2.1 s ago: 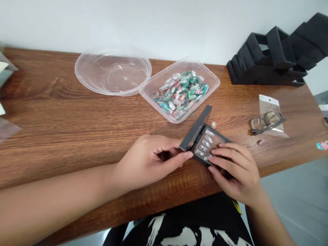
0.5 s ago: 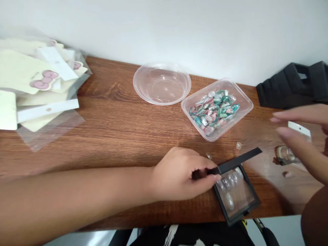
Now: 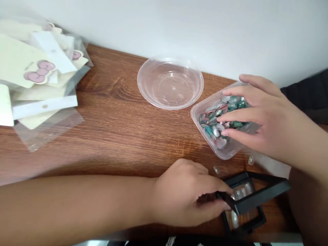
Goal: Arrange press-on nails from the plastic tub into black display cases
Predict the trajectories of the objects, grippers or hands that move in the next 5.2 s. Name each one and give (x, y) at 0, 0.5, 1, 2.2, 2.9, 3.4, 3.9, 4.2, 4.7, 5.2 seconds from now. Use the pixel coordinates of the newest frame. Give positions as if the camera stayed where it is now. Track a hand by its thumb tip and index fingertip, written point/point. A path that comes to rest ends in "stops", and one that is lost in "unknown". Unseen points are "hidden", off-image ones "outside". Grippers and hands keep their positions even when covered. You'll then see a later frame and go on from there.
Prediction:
black hinged display case: (249, 201) (249, 199) (248, 200) (248, 214) (245, 210) stops
left hand: (229, 202)/(234, 195) (228, 199)/(234, 194) (229, 200)/(235, 196) (225, 193)/(213, 196) outside unknown
right hand: (224, 129)/(223, 125) (217, 138)/(219, 133) (221, 134)/(220, 135) unknown

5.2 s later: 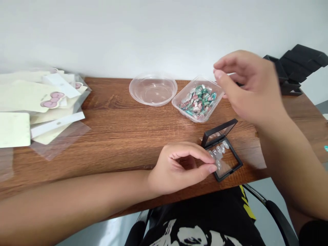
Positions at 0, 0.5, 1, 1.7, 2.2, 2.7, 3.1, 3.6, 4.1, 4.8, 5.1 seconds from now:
black hinged display case: (222, 151) (222, 151) (222, 151) (222, 151) (222, 151) (222, 151) (219, 147) (218, 144) stops
silver glitter press-on nail: (215, 162) (215, 162) (216, 156) (220, 162) (225, 162) (225, 161) (222, 162) (218, 159) (218, 160) (216, 158) (215, 158)
left hand: (216, 168)/(212, 168) (214, 165)/(216, 165) (211, 169)/(217, 164) (210, 170)/(216, 165) (211, 172)/(216, 168) (213, 175)/(219, 168) (220, 183)/(224, 170) (217, 178)/(220, 169) (214, 173)/(219, 170) (214, 176)/(216, 168) (214, 175)/(214, 168)
right hand: (214, 74)/(213, 71) (234, 163)/(230, 155) (221, 157)/(218, 155) (230, 161)/(221, 163) (226, 163)/(229, 162) (232, 161)/(236, 166) (228, 165)/(228, 167) (223, 162)/(218, 161) (227, 156)/(219, 159) (221, 161)/(219, 160) (220, 162)/(216, 158)

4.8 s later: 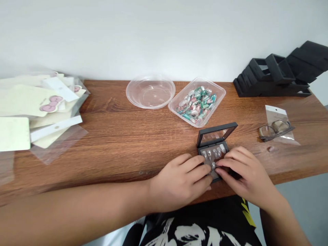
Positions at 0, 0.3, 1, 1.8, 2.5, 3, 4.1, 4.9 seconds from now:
left hand: (211, 185)/(213, 176) (210, 184)/(211, 176) (211, 184)/(211, 176) (209, 186)/(213, 182) (206, 181)/(207, 187) (205, 181)/(210, 186) (208, 181)/(213, 183) (208, 184)/(213, 184)
right hand: (219, 169)/(217, 167) (218, 169)/(214, 165) (216, 166)/(213, 161) (235, 96)/(229, 97) (191, 98)/(191, 102) (193, 101)/(188, 100) (202, 102)/(198, 106) (204, 99)/(204, 99)

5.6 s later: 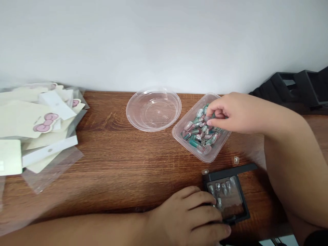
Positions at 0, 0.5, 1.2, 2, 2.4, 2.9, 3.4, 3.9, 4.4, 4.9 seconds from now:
pearly silver press-on nail: hidden (208, 117) (215, 123) (223, 115) (226, 117) hidden (233, 235) (223, 238) (214, 239) (211, 226)
left hand: (222, 244)/(230, 230) (219, 242)/(227, 229) (220, 241)/(226, 233) (219, 239)/(226, 232) (218, 241)/(226, 231) outside outside/(235, 233) outside/(231, 229) outside (221, 235)/(220, 236)
right hand: (213, 124)/(219, 126) (210, 122)/(211, 126) (222, 125)/(206, 130) (219, 116)/(224, 120) (223, 112)/(227, 120) unknown

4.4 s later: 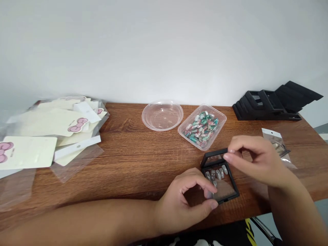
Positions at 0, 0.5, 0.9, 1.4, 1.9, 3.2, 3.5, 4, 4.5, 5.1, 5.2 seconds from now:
pearly silver press-on nail: (209, 194) (207, 187) (211, 186) (212, 189) (211, 183) (211, 188) (210, 186) (209, 183) (213, 187) (221, 223) (225, 240)
left hand: (216, 203)/(216, 196) (213, 192)/(213, 191) (213, 191)/(213, 189) (212, 190)/(211, 188) (210, 191)/(211, 170) (214, 203)/(215, 185) (213, 195)/(213, 186) (212, 191)/(216, 182) (217, 194)/(215, 188) (225, 238)/(215, 232) outside
right hand: (225, 156)/(235, 164) (204, 117)/(208, 125) (206, 125)/(207, 125) (242, 152)/(244, 156) (230, 195)/(227, 195) (212, 198)/(214, 205) (210, 199)/(213, 204) (221, 193)/(221, 199) (208, 121)/(210, 123) (222, 241)/(220, 207) (218, 245)/(218, 217)

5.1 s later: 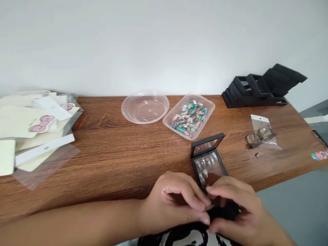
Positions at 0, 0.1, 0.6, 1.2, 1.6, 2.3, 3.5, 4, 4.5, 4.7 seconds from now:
pearly silver press-on nail: (210, 207) (213, 223) (209, 200) (221, 170) (214, 171) (213, 172) (211, 170) (207, 172) stops
left hand: (213, 221)/(202, 217) (216, 243)/(204, 236) (212, 209)/(204, 206) (205, 184)/(204, 179) (208, 208)/(210, 186) (206, 193)/(207, 170) (204, 182)/(204, 176) (205, 184)/(206, 176) (203, 181)/(205, 180) (201, 181)/(207, 181)
right hand: (211, 224)/(208, 192) (207, 229)/(205, 202) (211, 203)/(207, 197) (221, 173)/(221, 170) (217, 173)/(218, 174) (217, 179)/(217, 179) (213, 175)/(212, 173) (211, 176)/(207, 171) (213, 176)/(207, 170) (214, 177)/(207, 171)

